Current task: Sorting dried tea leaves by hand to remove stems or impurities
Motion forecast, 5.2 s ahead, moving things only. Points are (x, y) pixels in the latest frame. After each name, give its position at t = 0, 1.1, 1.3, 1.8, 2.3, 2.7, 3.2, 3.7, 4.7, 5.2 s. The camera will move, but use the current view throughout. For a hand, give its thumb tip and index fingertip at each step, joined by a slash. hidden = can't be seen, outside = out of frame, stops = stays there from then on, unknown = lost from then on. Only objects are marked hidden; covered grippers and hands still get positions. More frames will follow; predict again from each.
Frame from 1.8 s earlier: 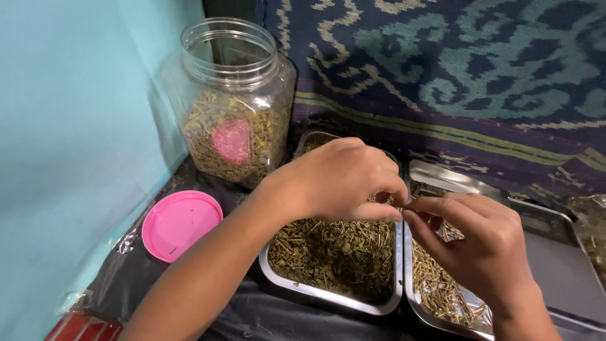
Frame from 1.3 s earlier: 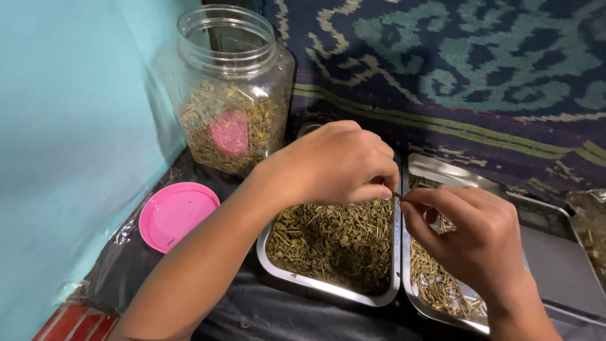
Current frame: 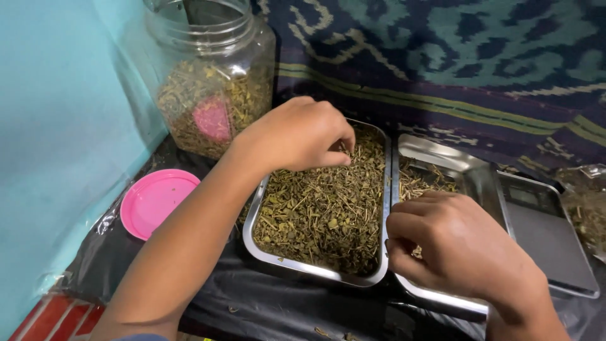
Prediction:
dried tea stem: (347, 152) (400, 190) (399, 190) (400, 196) hidden hidden hidden hidden hidden hidden
left hand: (348, 164)/(347, 155) (389, 198)/(383, 187) (389, 196)/(384, 187) (388, 205)/(385, 186) (381, 195)/(379, 180) (376, 194)/(372, 180) (335, 208)/(321, 194) (346, 201)/(330, 197) (375, 209)/(365, 200) (374, 211)/(373, 202)
right hand: (393, 240)/(410, 251) (402, 200)/(415, 208) (404, 199)/(417, 207) (402, 207)/(409, 197) (406, 294)/(381, 274) (384, 245)/(378, 218) (382, 242)/(374, 204) (383, 241)/(377, 200) (390, 215)/(391, 199) (388, 208)/(391, 199)

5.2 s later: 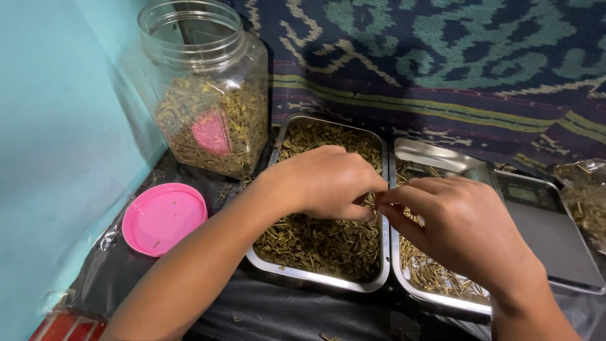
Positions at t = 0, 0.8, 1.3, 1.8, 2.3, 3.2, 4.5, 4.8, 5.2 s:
dried tea stem: (376, 204) (380, 200) (382, 204) (385, 199) (382, 198) (387, 196) (393, 191) (397, 195) hidden
left hand: (371, 216)/(370, 207) (374, 200)/(370, 197) (377, 201)/(375, 197) (378, 200)/(383, 194) (377, 192)/(374, 192) (382, 198)/(375, 195) (382, 188)/(369, 190) (394, 196)/(381, 194) (356, 216)/(362, 192)
right hand: (384, 212)/(387, 203) (386, 207)/(395, 205) (387, 211)/(398, 210) (393, 206)/(408, 211) (393, 205)/(407, 207) (389, 202)/(399, 201) (401, 193)/(411, 195) (400, 205)/(410, 190) (466, 197)/(480, 159)

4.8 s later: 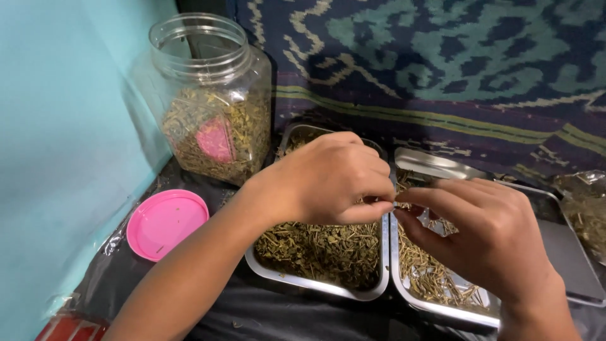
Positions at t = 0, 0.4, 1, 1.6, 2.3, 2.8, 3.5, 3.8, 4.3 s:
left hand: (391, 206)/(379, 204) (355, 225)/(361, 201) (316, 203)/(311, 204) (359, 184)/(355, 185) (412, 203)/(415, 199) (407, 204)/(407, 198) (341, 194)/(341, 180) (331, 191)/(321, 190) (354, 182)/(327, 190)
right hand: (397, 215)/(407, 200) (463, 207)/(477, 169) (415, 248)/(407, 200) (405, 227)/(404, 198) (407, 207)/(419, 199) (402, 210)/(414, 195) (403, 211)/(417, 194) (401, 213)/(413, 195) (397, 216)/(406, 194)

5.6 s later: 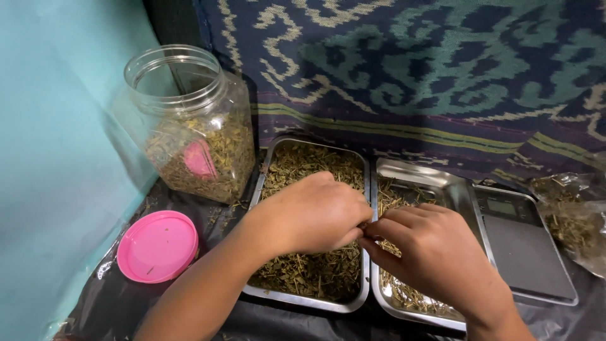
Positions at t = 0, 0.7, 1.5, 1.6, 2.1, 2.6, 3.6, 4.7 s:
dried tea stem: (364, 229) (363, 223) (373, 220) (373, 220) (375, 225) (376, 220) (379, 235) (336, 177)
left hand: (361, 234)/(356, 231) (362, 230)/(349, 222) (370, 225)/(353, 222) (369, 223)/(353, 221) (368, 226)/(357, 221) (373, 220)/(348, 221) (369, 226)/(354, 232) (325, 188)/(314, 178)
right hand: (360, 240)/(373, 236) (361, 235)/(376, 236) (372, 231)/(384, 226) (374, 232)/(386, 226) (375, 234)/(387, 228) (378, 228)/(387, 223) (394, 232)/(401, 246) (371, 249)/(382, 245)

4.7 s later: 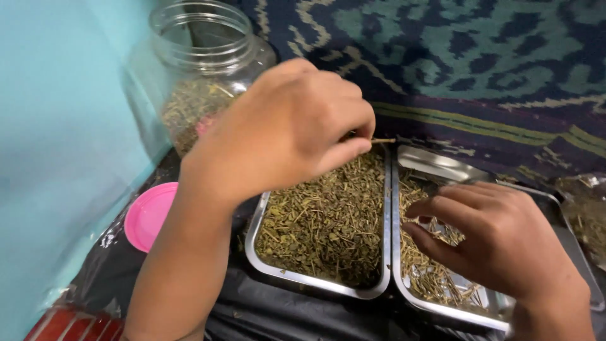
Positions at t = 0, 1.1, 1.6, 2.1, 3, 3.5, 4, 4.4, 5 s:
dried tea stem: hidden hidden hidden hidden hidden hidden hidden (386, 167) (402, 176)
left hand: (367, 153)/(355, 142) (380, 214)/(365, 194) (375, 205)/(361, 185) (372, 198)/(362, 176) (361, 180)/(348, 173) (366, 185)/(347, 173) (359, 179)/(344, 182) (383, 184)/(362, 175) (400, 177)/(390, 174)
right hand: (406, 229)/(418, 224) (465, 197)/(463, 189) (404, 246)/(398, 202) (370, 251)/(363, 214) (311, 190)/(322, 187) (325, 202)/(336, 196) (330, 194)/(350, 204) (386, 176)/(391, 168) (398, 184)/(409, 178)

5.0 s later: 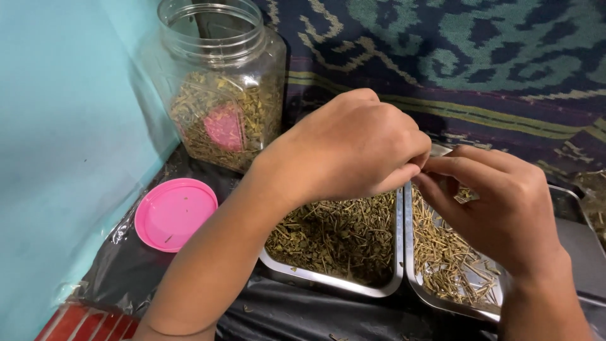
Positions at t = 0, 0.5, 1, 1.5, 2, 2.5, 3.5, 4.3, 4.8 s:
dried tea stem: (419, 170) (417, 176) (416, 175) (411, 183) (414, 182) (410, 186) (420, 193) hidden hidden
left hand: (417, 172)/(407, 169) (416, 171)/(400, 170) (413, 180)/(398, 168) (392, 158)/(377, 157) (411, 188)/(399, 175) (403, 190)/(382, 189) (396, 195)/(380, 194) (351, 183)/(347, 187) (343, 179)/(344, 184)
right hand: (414, 179)/(427, 173) (412, 192)/(421, 177) (412, 191)/(421, 180) (415, 193)/(421, 188) (413, 194)/(421, 182) (411, 202)/(415, 188) (428, 206)/(434, 198) (442, 231)/(430, 191) (441, 229)/(433, 190)

